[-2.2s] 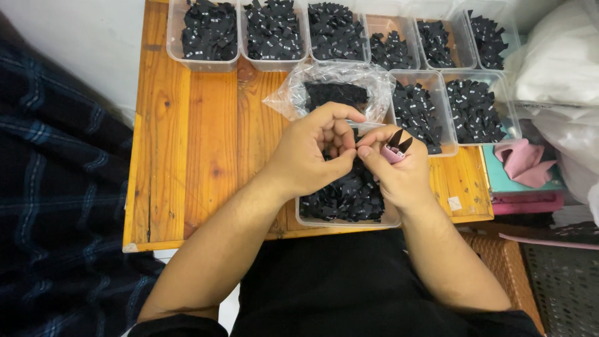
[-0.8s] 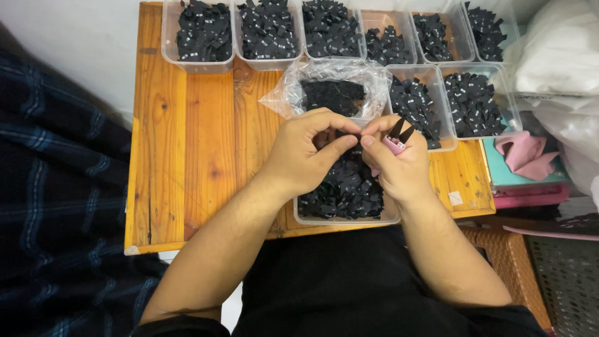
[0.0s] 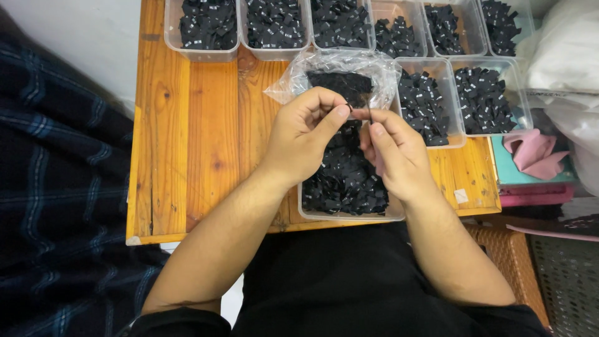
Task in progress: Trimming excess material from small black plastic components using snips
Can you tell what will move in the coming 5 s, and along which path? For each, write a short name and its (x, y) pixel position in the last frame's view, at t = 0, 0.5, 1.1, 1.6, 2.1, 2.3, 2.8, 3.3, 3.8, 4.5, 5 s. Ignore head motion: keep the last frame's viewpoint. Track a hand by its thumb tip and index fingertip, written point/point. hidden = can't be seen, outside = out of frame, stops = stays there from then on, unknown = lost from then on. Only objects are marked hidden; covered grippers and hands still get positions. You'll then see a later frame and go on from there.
pink thread snips with black blades: (373, 134) (367, 130) (368, 130) (369, 129) (370, 128) (370, 128) (369, 130) (369, 131) (373, 129) (382, 117) (401, 127)
left hand: (345, 106)/(350, 107) (341, 102)/(344, 102) (344, 106)/(347, 106) (346, 107)/(349, 105) (346, 109)/(349, 108) (348, 110)/(350, 109) (351, 114)/(352, 111) (352, 116)/(352, 114) (351, 115)/(353, 114) (346, 118)/(350, 99) (350, 122)/(350, 105)
right hand: (378, 125)/(356, 112) (368, 128)/(357, 113) (365, 129)/(361, 119) (368, 130)/(362, 119) (370, 128)/(364, 118) (370, 129)/(364, 117) (367, 130)/(364, 119) (366, 131)/(365, 119) (371, 130)/(368, 119) (386, 119)/(379, 106) (379, 125)/(378, 108)

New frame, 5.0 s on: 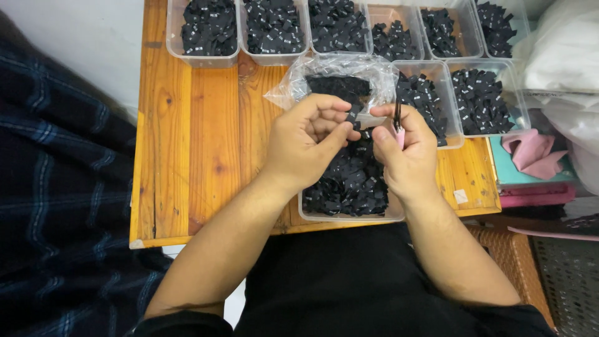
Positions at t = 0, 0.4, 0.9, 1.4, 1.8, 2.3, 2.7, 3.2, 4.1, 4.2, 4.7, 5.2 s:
pink thread snips with black blades: (399, 129) (398, 132) (393, 142) (396, 141) (412, 141) (473, 106) (448, 86) (422, 39) (358, 159) (357, 149) (349, 149) (345, 149)
small black label: (352, 118) (355, 122) (356, 122) (358, 119) (378, 110) (443, 83) (418, 71) hidden hidden hidden hidden hidden
left hand: (348, 124)/(348, 108) (353, 126)/(353, 111) (354, 128)/(352, 113) (351, 122)/(351, 113) (347, 121)/(348, 116) (342, 119)/(344, 118) (343, 115)/(345, 113) (339, 115)/(340, 114) (307, 87)/(308, 87) (303, 86)/(305, 87) stops
right hand: (377, 127)/(376, 111) (375, 127)/(368, 126) (364, 136)/(362, 119) (368, 136)/(367, 113) (383, 127)/(383, 107) (447, 107)/(446, 82) (427, 91)/(426, 62) (406, 50)/(403, 36) (342, 170)/(345, 161) (343, 160)/(340, 143) (352, 155)/(341, 138) (346, 160)/(340, 140)

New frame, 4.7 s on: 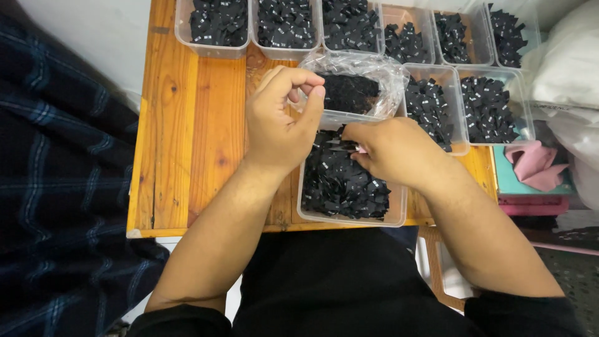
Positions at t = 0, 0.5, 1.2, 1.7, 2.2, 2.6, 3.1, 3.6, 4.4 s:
pink thread snips with black blades: (357, 149) (353, 149) (379, 134) (404, 129) (397, 135) (381, 160) (393, 155) (394, 170) (402, 150)
bunch of black printed labels: hidden hidden hidden (359, 140) (349, 150) (344, 155) (344, 151) stops
left hand: (320, 84)/(322, 85) (320, 87)/(321, 87) (323, 92)/(327, 88) (346, 124)/(365, 106) (340, 130)/(367, 118) (338, 148)/(359, 126) (346, 165)/(358, 129) (345, 156)/(355, 124) (346, 159)/(358, 127)
right hand: (359, 156)/(349, 137) (352, 160)/(348, 139) (354, 152)/(355, 130) (360, 152)/(371, 124) (367, 141)/(371, 129) (351, 169)/(357, 153) (369, 153)/(369, 157) (361, 176)/(366, 171) (372, 159)/(371, 148)

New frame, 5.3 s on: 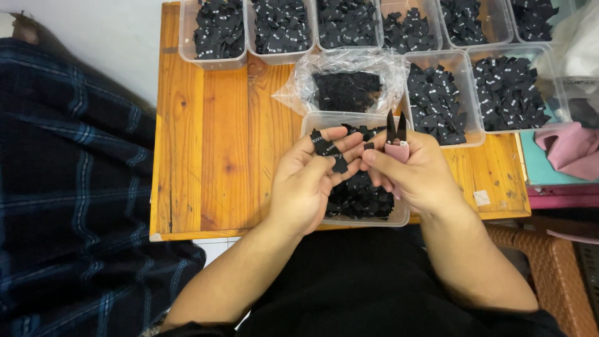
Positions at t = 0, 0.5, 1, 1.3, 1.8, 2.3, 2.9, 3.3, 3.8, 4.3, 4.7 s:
pink thread snips with black blades: (397, 144) (396, 148) (393, 149) (387, 149) (390, 147) (396, 148) (387, 154) (383, 153) (393, 156) (398, 151) (396, 148)
bunch of black printed labels: (329, 152) (329, 151) (338, 153) (339, 154) (338, 154) (338, 153) (339, 154) (348, 151) (353, 154) (358, 151) (364, 152)
left hand: (334, 160)/(346, 130) (344, 154)/(344, 132) (338, 156)/(344, 136) (343, 162)/(348, 132) (344, 160)/(347, 131) (341, 161)/(348, 133) (343, 157)/(342, 134) (341, 154)/(339, 139) (342, 152)/(333, 138) (346, 154)/(337, 142) (351, 159)/(345, 142)
right hand: (366, 152)/(366, 154) (359, 160)/(364, 148) (359, 162)/(364, 143) (353, 161)/(356, 141) (357, 152)/(361, 143) (360, 154)/(369, 145) (347, 164)/(356, 152) (348, 162)/(356, 154) (353, 162)/(364, 148) (358, 154)/(367, 144) (354, 158)/(363, 140)

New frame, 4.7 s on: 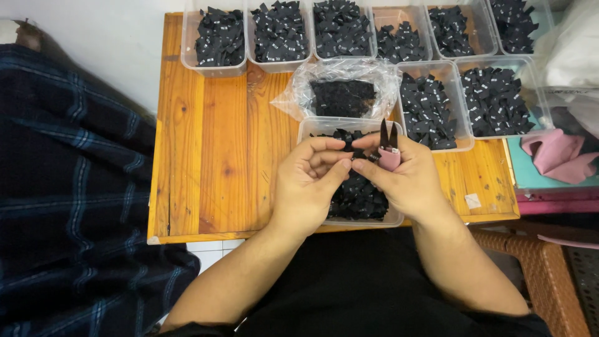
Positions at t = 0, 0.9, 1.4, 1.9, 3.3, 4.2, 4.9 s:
pink thread snips with black blades: (389, 152) (365, 13) outside (331, 156) (338, 179) (377, 154) (399, 157)
bunch of black printed labels: (359, 155) (348, 30) hidden hidden hidden hidden hidden
left hand: (348, 162)/(342, 146) (265, 128)/(263, 124) (269, 134)/(267, 128) (266, 130)/(264, 124) (264, 131)/(263, 125) (340, 161)/(337, 144) (352, 166)/(355, 152)
right hand: (350, 161)/(359, 144) (339, 40)/(350, 32) (359, 9)/outside (311, 164)/(307, 161) (321, 191)/(324, 188) (347, 160)/(345, 155) (354, 169)/(366, 146)

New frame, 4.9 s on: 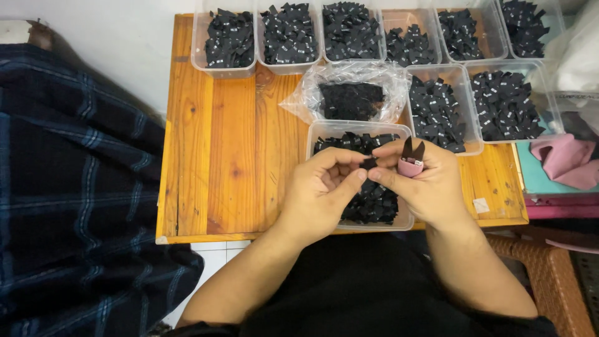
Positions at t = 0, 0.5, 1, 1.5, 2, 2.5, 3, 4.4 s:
left hand: (363, 171)/(366, 157) (358, 168)/(360, 161) (359, 171)/(357, 159) (358, 172)/(354, 160) (359, 174)/(357, 163) (359, 175)/(358, 166) (363, 179)/(362, 167) (358, 177)/(360, 171)
right hand: (365, 174)/(377, 151) (365, 169)/(376, 154) (372, 161)/(379, 154) (369, 165)/(375, 159) (372, 164)/(376, 161) (372, 164)/(376, 161) (371, 166)/(376, 162) (369, 177)/(376, 173)

